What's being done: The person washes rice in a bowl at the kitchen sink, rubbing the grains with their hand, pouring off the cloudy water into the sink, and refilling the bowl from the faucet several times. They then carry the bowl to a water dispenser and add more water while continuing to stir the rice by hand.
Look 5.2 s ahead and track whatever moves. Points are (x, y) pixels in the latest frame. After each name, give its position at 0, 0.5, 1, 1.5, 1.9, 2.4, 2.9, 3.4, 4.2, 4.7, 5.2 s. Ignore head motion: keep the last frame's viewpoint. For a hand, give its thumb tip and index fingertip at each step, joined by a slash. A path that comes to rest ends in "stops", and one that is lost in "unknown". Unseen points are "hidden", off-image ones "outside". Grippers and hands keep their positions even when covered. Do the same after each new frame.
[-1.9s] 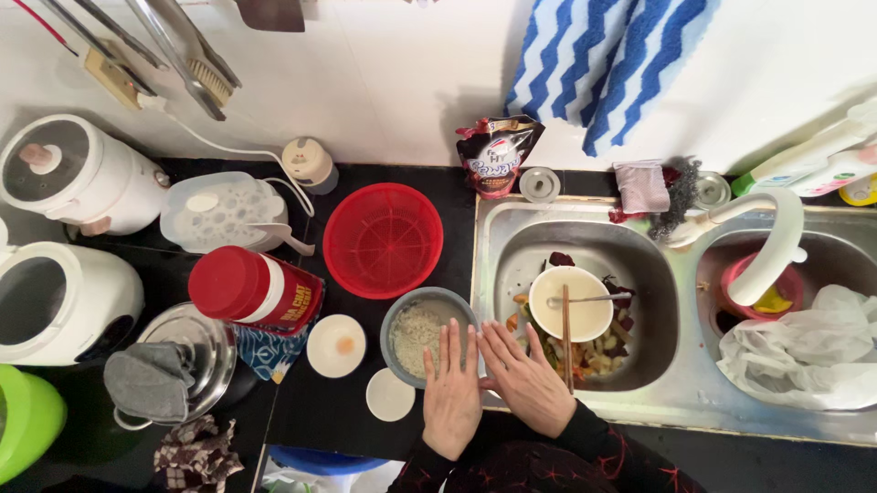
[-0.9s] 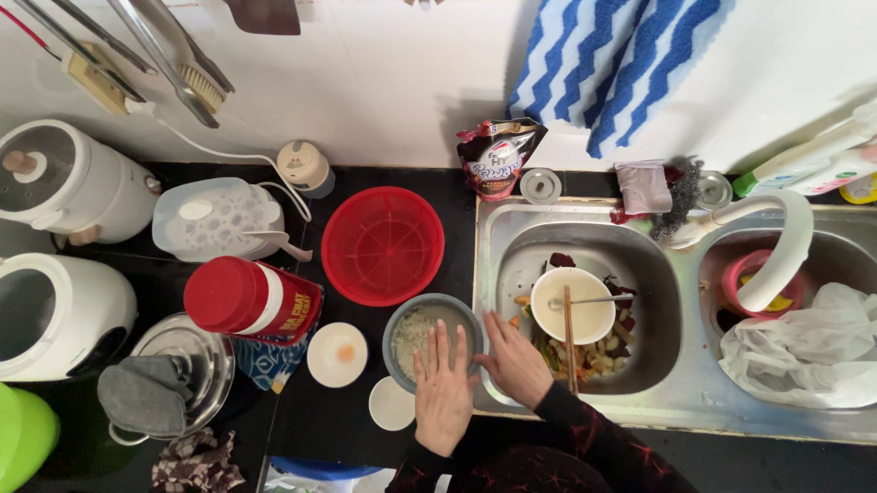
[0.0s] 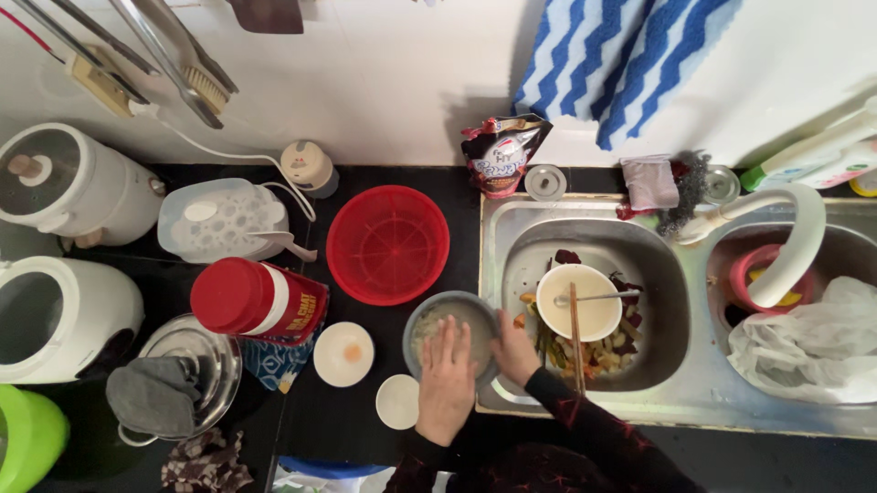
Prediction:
grey-blue bowl of rice: (452, 341) (539, 348) (574, 379) (569, 372) (577, 375) (575, 376) (577, 378) (577, 379) (576, 379) (574, 381) (565, 372)
left hand: (474, 365)/(463, 323) (497, 363)/(488, 314) (534, 396)/(511, 337) (531, 385)/(503, 334) (532, 373)/(514, 334) (530, 376)/(511, 339) (534, 376)/(513, 335) (532, 379)/(512, 341) (527, 376)/(512, 341) (526, 379)/(509, 338) (518, 373)/(501, 334)
right hand: (493, 338)/(498, 306) (586, 329)/(582, 295) (559, 372)/(547, 332) (562, 398)/(556, 344) (537, 399)/(530, 375) (555, 373)/(552, 363) (568, 404)/(558, 353) (561, 403)/(556, 355) (542, 401)/(528, 372) (538, 376)/(540, 358) (556, 400)/(538, 364)

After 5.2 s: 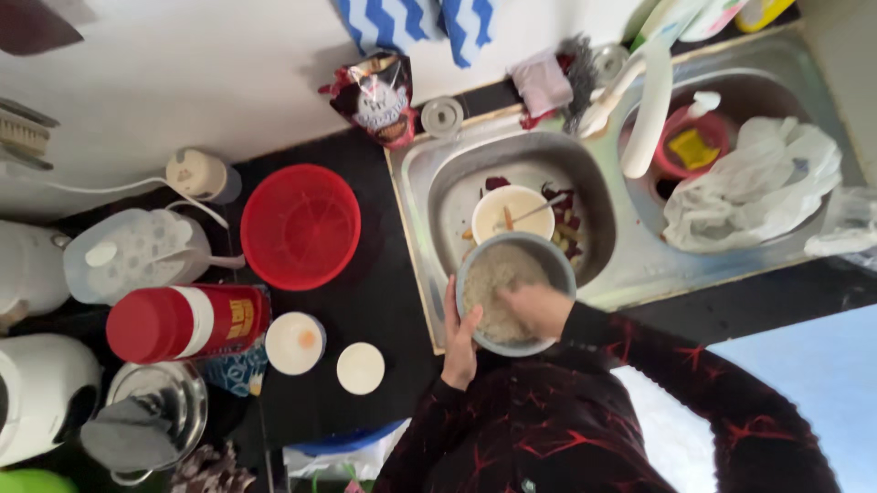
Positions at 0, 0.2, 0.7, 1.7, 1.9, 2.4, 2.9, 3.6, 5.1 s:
right hand: (524, 320)/(500, 292) (497, 301)/(485, 272) (523, 322)/(506, 296) (498, 325)/(485, 294) (509, 295)/(510, 272) (515, 295)/(501, 288) (496, 312)/(478, 285) (500, 309)/(483, 288) (517, 295)/(494, 273)

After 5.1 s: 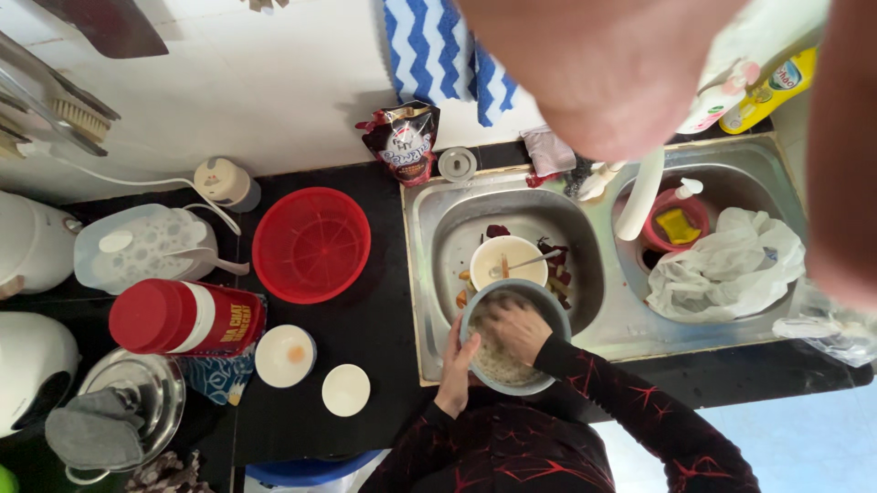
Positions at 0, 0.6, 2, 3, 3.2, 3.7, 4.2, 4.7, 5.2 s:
grey-blue bowl of rice: (515, 337) (514, 335) (516, 334) (508, 338) (507, 336) (504, 337) (503, 333) (492, 330) (492, 328)
left hand: (474, 338)/(463, 315) (474, 332)/(464, 309) (473, 333)/(465, 307) (466, 336)/(454, 308) (467, 336)/(453, 308) (466, 340)/(450, 312) (464, 338)/(448, 310) (457, 336)/(439, 308) (457, 338)/(438, 307)
right hand: (504, 341)/(485, 317) (529, 356)/(510, 340) (492, 338)/(478, 322) (510, 353)/(498, 340) (499, 354)/(480, 332) (493, 366)/(480, 331) (506, 348)/(489, 333) (505, 347)/(494, 330) (491, 345)/(482, 325)

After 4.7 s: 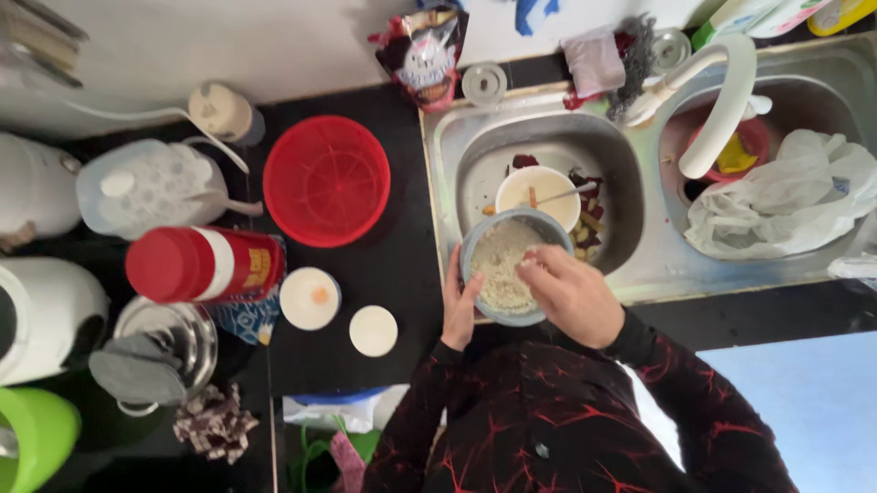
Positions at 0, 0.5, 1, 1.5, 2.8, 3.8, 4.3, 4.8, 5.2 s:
right hand: (534, 287)/(522, 271) (518, 285)/(510, 266) (510, 284)/(521, 279) (529, 280)/(515, 255) (516, 283)/(517, 271) (539, 325)/(501, 284) (538, 321)/(498, 291) (556, 309)/(524, 295) (543, 292)/(520, 263)

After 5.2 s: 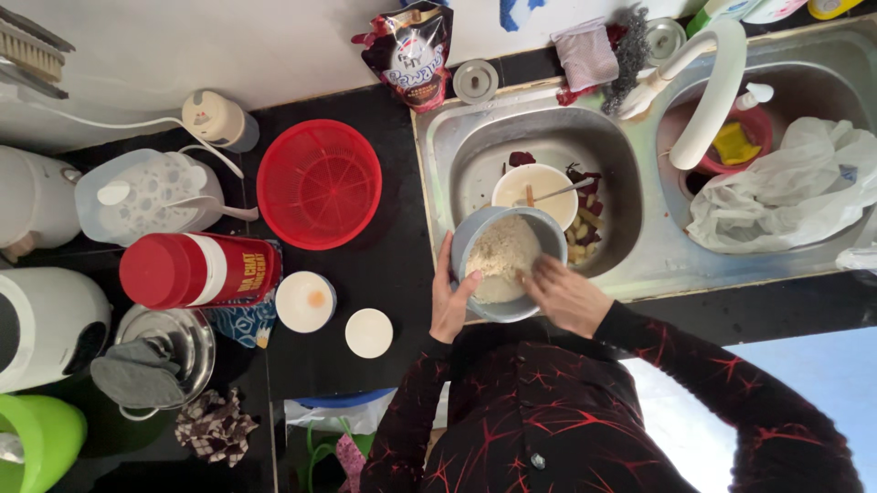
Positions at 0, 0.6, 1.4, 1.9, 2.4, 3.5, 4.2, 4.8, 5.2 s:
grey-blue bowl of rice: (508, 264) (507, 262) (507, 262) (506, 260) (512, 269) (514, 242) (542, 221) (550, 209) (551, 203)
small white cup: (369, 333) (369, 333) (369, 333) (369, 333) (369, 333) (379, 328) (503, 277) (513, 265) (518, 262)
left hand: (478, 274)/(450, 232) (476, 277)/(447, 230) (475, 279)/(449, 229) (480, 278)/(452, 224) (486, 279)/(470, 223) (376, 334)/(368, 321) (490, 285)/(482, 263) (501, 277)/(492, 252) (507, 274)/(497, 249)
right hand: (543, 291)/(518, 262) (520, 301)/(525, 290) (522, 296)/(494, 274) (532, 271)/(523, 252) (527, 285)/(516, 262) (554, 238)/(570, 239) (589, 218)/(611, 227) (595, 213)/(620, 222) (598, 210)/(619, 218)

